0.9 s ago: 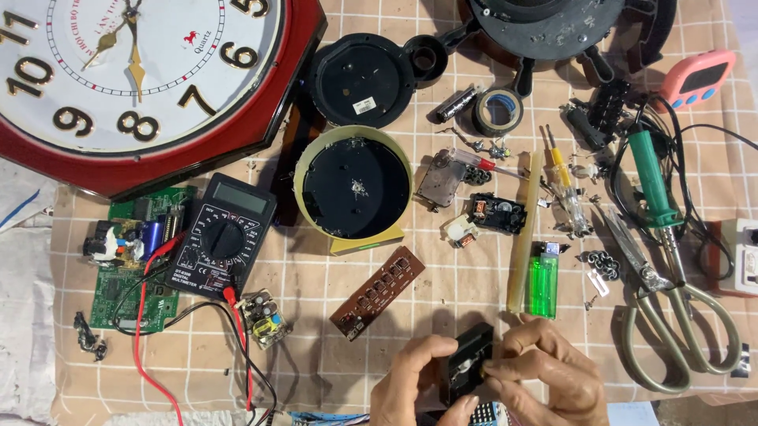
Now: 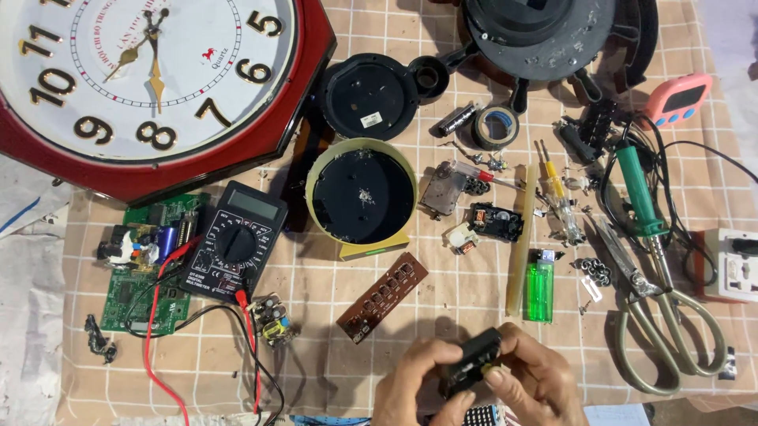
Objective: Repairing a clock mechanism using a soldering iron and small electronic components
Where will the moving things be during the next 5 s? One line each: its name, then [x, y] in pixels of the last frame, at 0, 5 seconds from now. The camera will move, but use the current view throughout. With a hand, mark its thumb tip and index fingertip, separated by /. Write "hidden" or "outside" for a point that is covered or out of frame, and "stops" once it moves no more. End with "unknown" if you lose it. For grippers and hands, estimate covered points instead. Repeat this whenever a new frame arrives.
black clock movement case with yellow knob: [470, 362] [420, 319]
left hand: [468, 397]/[457, 353] [430, 341]/[399, 293]

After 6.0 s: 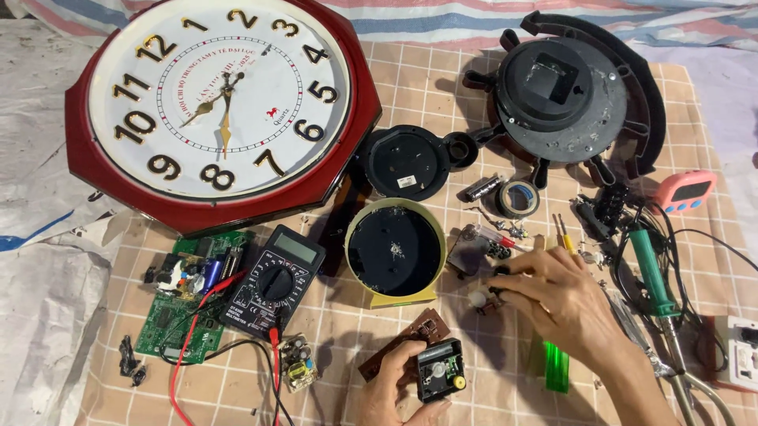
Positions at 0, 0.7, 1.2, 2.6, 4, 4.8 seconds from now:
black clock movement case with yellow knob: [441, 370] [438, 367] [437, 368] [435, 370] [461, 387] [455, 394]
white gear assembly with copper coil: [482, 297] [479, 295] [480, 298] [438, 383] [456, 401] [452, 408]
left hand: [448, 399]/[423, 345] [442, 398]/[422, 342] [443, 398]/[420, 342] [444, 405]/[417, 348] [462, 419]/[441, 361] [450, 398]/[441, 371]
right hand: [503, 293]/[491, 279] [498, 303]/[480, 275] [497, 305]/[485, 283] [455, 390]/[447, 356] [483, 402]/[488, 404] [474, 410]/[480, 413]

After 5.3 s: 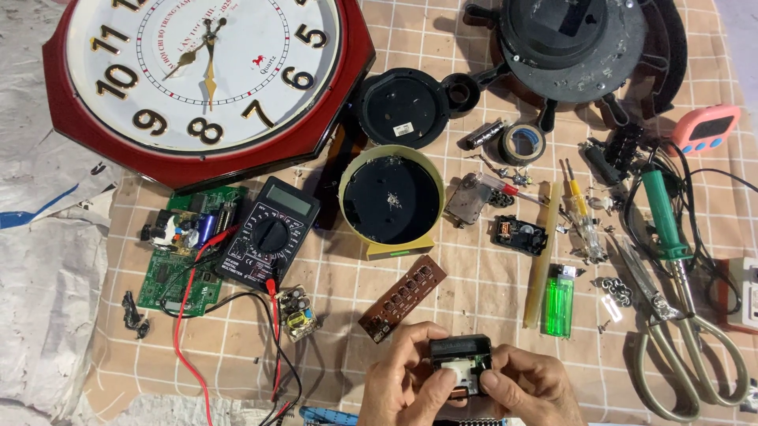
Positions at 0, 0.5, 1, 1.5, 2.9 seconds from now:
black clock movement case with yellow knob: [461, 362] [469, 362] [448, 326] [432, 305] [460, 317]
white gear assembly with copper coil: [458, 376] [464, 373] [446, 333] [430, 315] [457, 326]
left hand: [453, 368]/[447, 335] [474, 403]/[459, 322] [461, 352]/[437, 291] [407, 292]/[417, 279] [469, 349]/[449, 290]
right hand: [484, 375]/[490, 384] [489, 367]/[492, 381] [548, 349]/[527, 352] unknown

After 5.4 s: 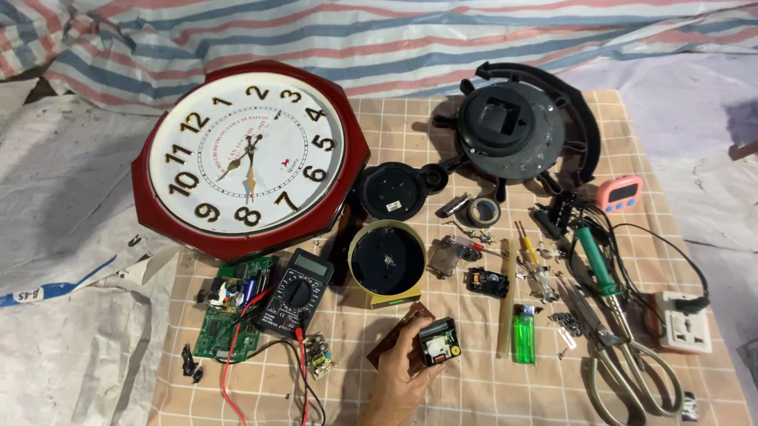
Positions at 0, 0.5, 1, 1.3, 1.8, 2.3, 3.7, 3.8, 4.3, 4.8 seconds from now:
black clock movement case with yellow knob: [438, 342] [440, 343] [377, 359] [318, 335] [332, 349] [377, 363] [443, 361] [443, 363] [445, 355] [444, 356]
white gear assembly with copper coil: [437, 348] [438, 349] [378, 365] [319, 342] [332, 357] [375, 372] [440, 374] [441, 376] [442, 367] [441, 368]
green-handled soldering iron: [598, 270] [598, 270] [598, 270] [598, 270] [598, 270] [598, 272] [609, 380] [612, 384] [603, 368] [613, 380]
green lighter: [523, 334] [523, 334] [523, 334] [523, 334] [525, 306] [523, 312] stops
left hand: [447, 368]/[431, 323] [447, 364]/[432, 324] [358, 343]/[366, 340] [334, 355]/[295, 320] [348, 374]/[312, 333] [387, 394]/[364, 346] [433, 374]/[425, 343] [442, 378]/[425, 343] [440, 365]/[427, 336] [442, 375]/[424, 336]

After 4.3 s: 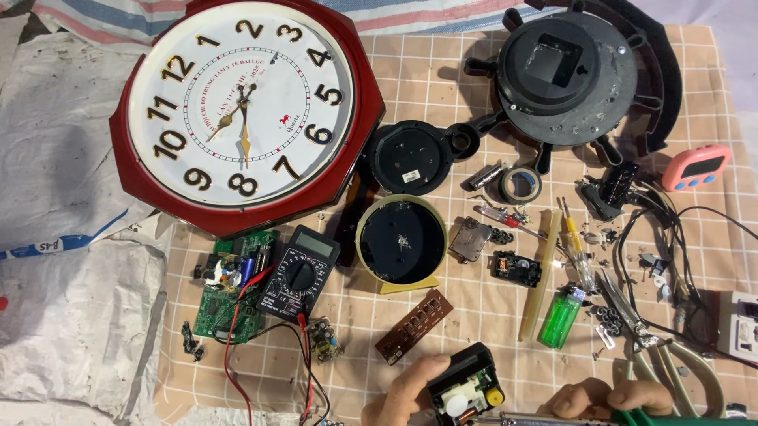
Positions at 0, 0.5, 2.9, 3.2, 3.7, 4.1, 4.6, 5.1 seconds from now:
black clock movement case with yellow knob: [465, 385] [464, 379] [465, 384] [464, 386] [468, 386] [462, 384] [466, 358] [462, 347]
white gear assembly with copper coil: [462, 400] [460, 393] [461, 399] [461, 401] [464, 402] [459, 398] [464, 367] [459, 354]
green-handled soldering iron: [669, 420] [668, 416] hidden hidden hidden [515, 422] outside [694, 325]
left hand: [459, 398]/[445, 358] [461, 403]/[441, 351] [456, 403]/[444, 355] [459, 408]/[444, 355] [457, 405]/[446, 358] [459, 411]/[443, 357] [485, 386]/[459, 326] [480, 376]/[457, 317]
right hand: [645, 418]/[617, 393] [631, 407]/[607, 399] unknown

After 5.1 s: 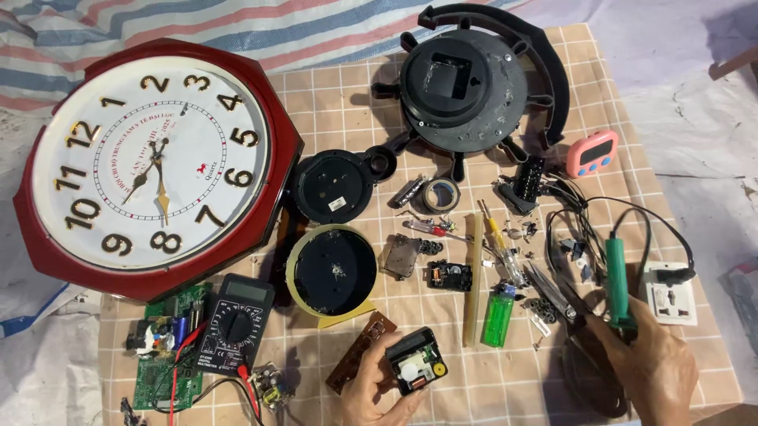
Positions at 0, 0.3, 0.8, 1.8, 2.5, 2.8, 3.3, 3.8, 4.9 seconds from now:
black clock movement case with yellow knob: [416, 361] [424, 363] [434, 392] [447, 352] [433, 325] stops
white gear assembly with copper coil: [413, 369] [421, 371] [430, 400] [444, 358] [430, 330] stops
green-handled soldering iron: [618, 296] [605, 278] stops
tiny green circuit board with coil: [436, 275] [436, 275] [436, 275] [436, 275] [436, 275] [436, 275] [436, 275] hidden [465, 418]
left hand: [425, 390]/[397, 335] [431, 388]/[405, 336] outside/[417, 360] [417, 406]/[395, 346] [367, 391]/[352, 351] [367, 398]/[351, 361] [423, 319]/[433, 308] [434, 284]/[437, 276] outside/[477, 404]
right hand: [589, 319]/[621, 306] [597, 318]/[628, 292] outside/[459, 349] [455, 378]/[458, 325] [440, 352]/[437, 298] [478, 353]/[488, 302] [533, 425]/[534, 365] [537, 382]/[524, 350] outside/[465, 402]

